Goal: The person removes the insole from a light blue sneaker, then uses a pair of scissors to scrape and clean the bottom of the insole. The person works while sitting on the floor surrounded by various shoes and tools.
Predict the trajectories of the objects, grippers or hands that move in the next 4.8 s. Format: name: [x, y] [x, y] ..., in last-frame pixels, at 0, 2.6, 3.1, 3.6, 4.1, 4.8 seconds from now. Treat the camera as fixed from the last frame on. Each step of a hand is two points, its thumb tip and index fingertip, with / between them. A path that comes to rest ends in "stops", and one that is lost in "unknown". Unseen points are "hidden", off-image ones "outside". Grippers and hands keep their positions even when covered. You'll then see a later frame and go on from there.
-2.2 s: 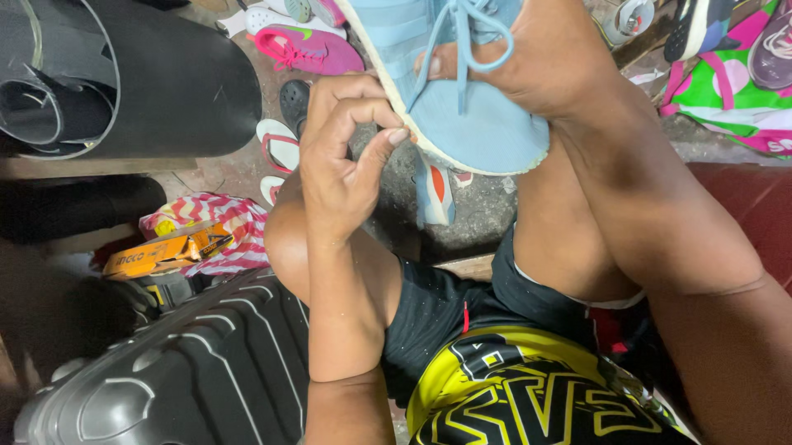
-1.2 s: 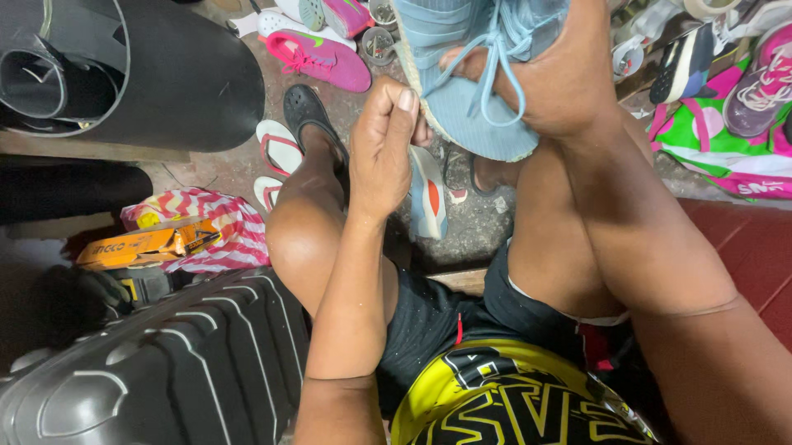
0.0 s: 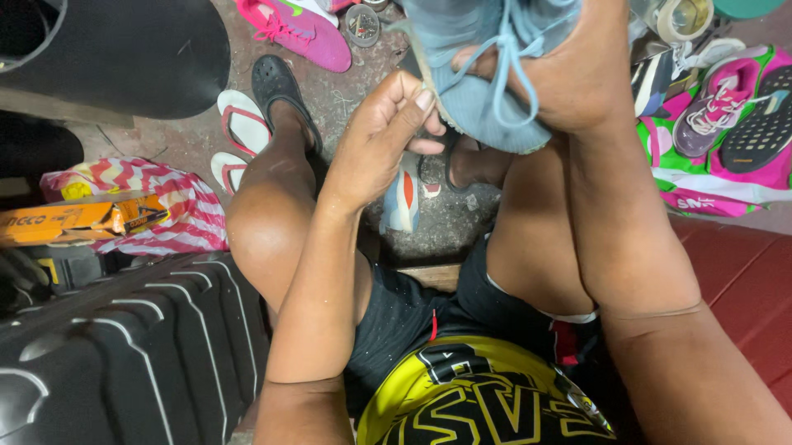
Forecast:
light blue sneaker: [483, 49] [511, 96] [373, 97] [368, 93] [547, 31] [608, 6]
left hand: [423, 95]/[431, 108] [464, 92]/[465, 107] [379, 99]/[383, 95] [379, 91]/[373, 71] [497, 83]/[490, 83] [534, 127]/[519, 74]
right hand: [458, 62]/[493, 6] [470, 63]/outside [468, 87]/[461, 18] [480, 69]/outside [537, 56]/[580, 0] [600, 13]/outside

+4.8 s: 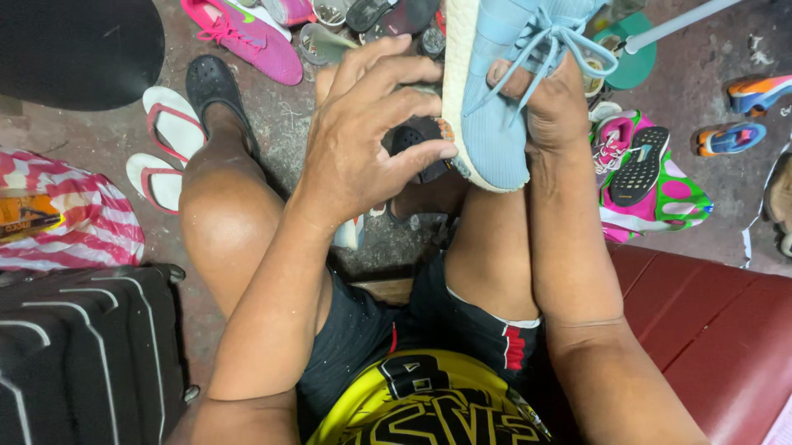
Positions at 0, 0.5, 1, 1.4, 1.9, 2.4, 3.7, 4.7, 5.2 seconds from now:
light blue sneaker: [501, 68] [495, 65] [524, 38] [527, 35] [467, 96] [474, 94] [357, 99] [458, 89] [467, 85]
left hand: [451, 152]/[438, 108] [450, 148]/[426, 126] [475, 135]/[458, 108] [467, 119]/[469, 75] [424, 156]/[422, 139] [411, 140]/[408, 121] [386, 125]/[384, 122] [400, 110]/[402, 106] [399, 105]/[400, 107]
right hand: [496, 72]/[499, 25] [486, 67]/[495, 15] [519, 52]/[523, 10] [528, 41]/[534, 25] [467, 92]/[479, 55] [472, 75]/[496, 65] [432, 103]/[432, 77] [440, 86]/[464, 71] [454, 80]/[490, 65]

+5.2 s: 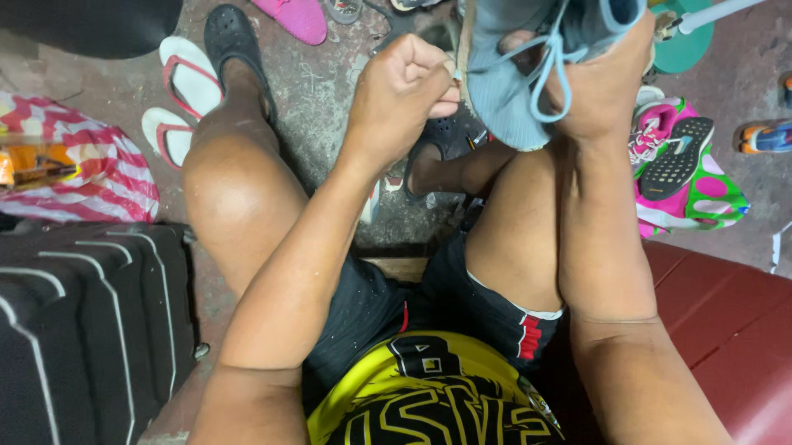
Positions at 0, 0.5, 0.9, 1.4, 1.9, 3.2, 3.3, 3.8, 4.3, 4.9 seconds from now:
light blue sneaker: [526, 49] [525, 49] [450, 63] [506, 62] [518, 63] [524, 69] [526, 66] [521, 62] [493, 57] [528, 63]
left hand: [447, 66]/[447, 69] [456, 74]/[456, 73] [428, 79]/[440, 59] [450, 78]/[442, 77] [461, 70]/[458, 69] [458, 69]/[459, 70] [459, 66]/[462, 67] [465, 66]/[463, 64] [444, 64]/[438, 58] [471, 71]/[469, 69]
right hand: [513, 41]/[557, 27] [524, 41]/[548, 27] [502, 63]/[518, 40] [499, 50]/[534, 44] [518, 40]/[547, 23] unknown

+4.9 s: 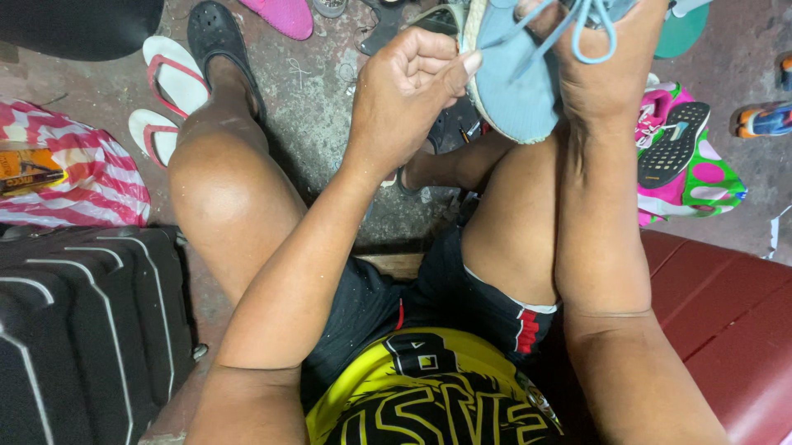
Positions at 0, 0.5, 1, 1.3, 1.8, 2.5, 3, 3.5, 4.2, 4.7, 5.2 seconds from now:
light blue sneaker: [520, 49] [524, 44] [546, 44] [537, 47] [523, 51] [536, 21] [527, 38] [543, 107] [519, 136] [504, 141] [500, 149]
perforated pale blue and orange sole: [439, 21] [448, 26] [437, 15] [435, 22] [437, 48] [434, 4] [395, 70] [413, 123] [441, 118] [445, 114] [451, 118]
left hand: [461, 60]/[459, 57] [453, 44]/[453, 50] [498, 104]/[501, 42] [498, 102]/[500, 45] [485, 122]/[479, 78] [465, 86]/[449, 64] [426, 124]/[428, 108] [439, 170]/[437, 165] [440, 170]/[437, 164] [438, 172]/[436, 171] [446, 177]/[455, 162]
right hand: [530, 5]/[563, 5] outside outside outside outside outside [501, 51]/[542, 42] [526, 125]/[539, 111] [508, 141]/[511, 142] [490, 146]/[503, 142] [516, 127]/[525, 127]

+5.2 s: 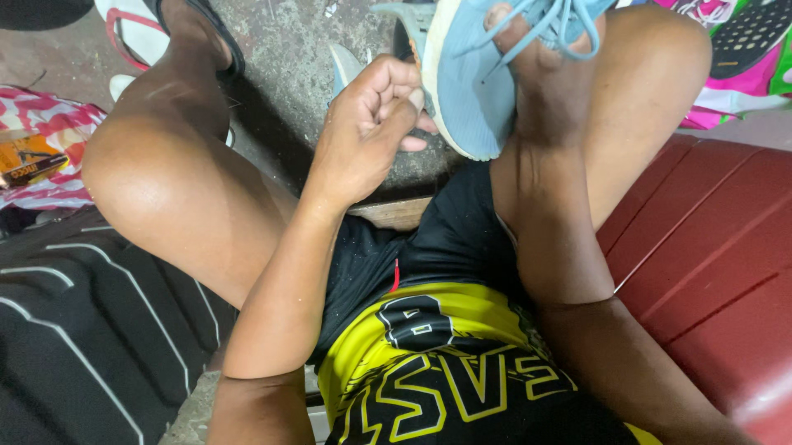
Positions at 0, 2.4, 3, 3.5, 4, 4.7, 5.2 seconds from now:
light blue sneaker: [483, 56] [430, 105] [424, 119] [403, 126] [396, 110] [429, 96] [443, 86]
perforated pale blue and orange sole: [412, 22] [359, 92] hidden hidden hidden hidden [338, 75]
left hand: [417, 105]/[426, 83] [391, 140]/[388, 133] [396, 167]/[382, 158] [379, 156]/[367, 153] [362, 135]/[363, 142] [350, 127]/[359, 138] [394, 146]/[388, 89]
right hand: [501, 20]/[515, 17] [429, 53]/[432, 47] [416, 69]/[421, 62] unknown

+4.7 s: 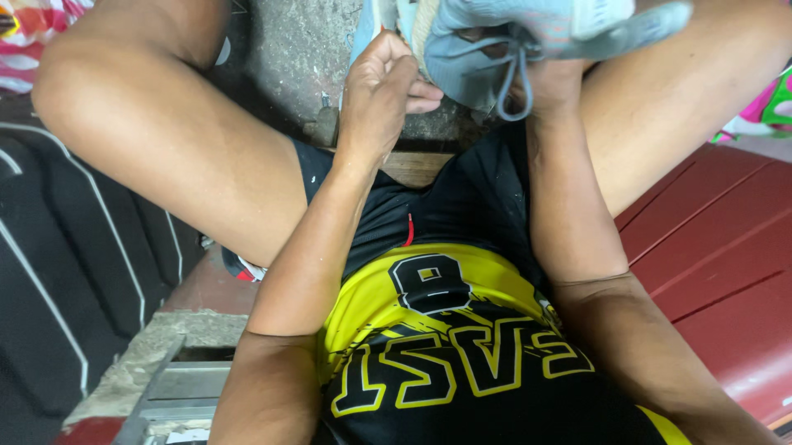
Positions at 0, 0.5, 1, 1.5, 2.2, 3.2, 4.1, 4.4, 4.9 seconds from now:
light blue sneaker: [507, 37] [531, 27] [563, 13] [488, 21] outside outside outside outside outside
perforated pale blue and orange sole: hidden outside [482, 9] [376, 26] [267, 50] [238, 36] [219, 54] [219, 53] [360, 115]
left hand: [408, 55]/[415, 69] [466, 82]/[470, 17] [488, 53]/[501, 8] [430, 84]/[447, 32] [380, 84]/[371, 75] [352, 31]/[342, 11] [381, 54]/[358, 27] [438, 90]/[415, 65] [655, 173]/[665, 17]
right hand: [488, 35]/[492, 18] outside outside outside outside outside outside outside outside

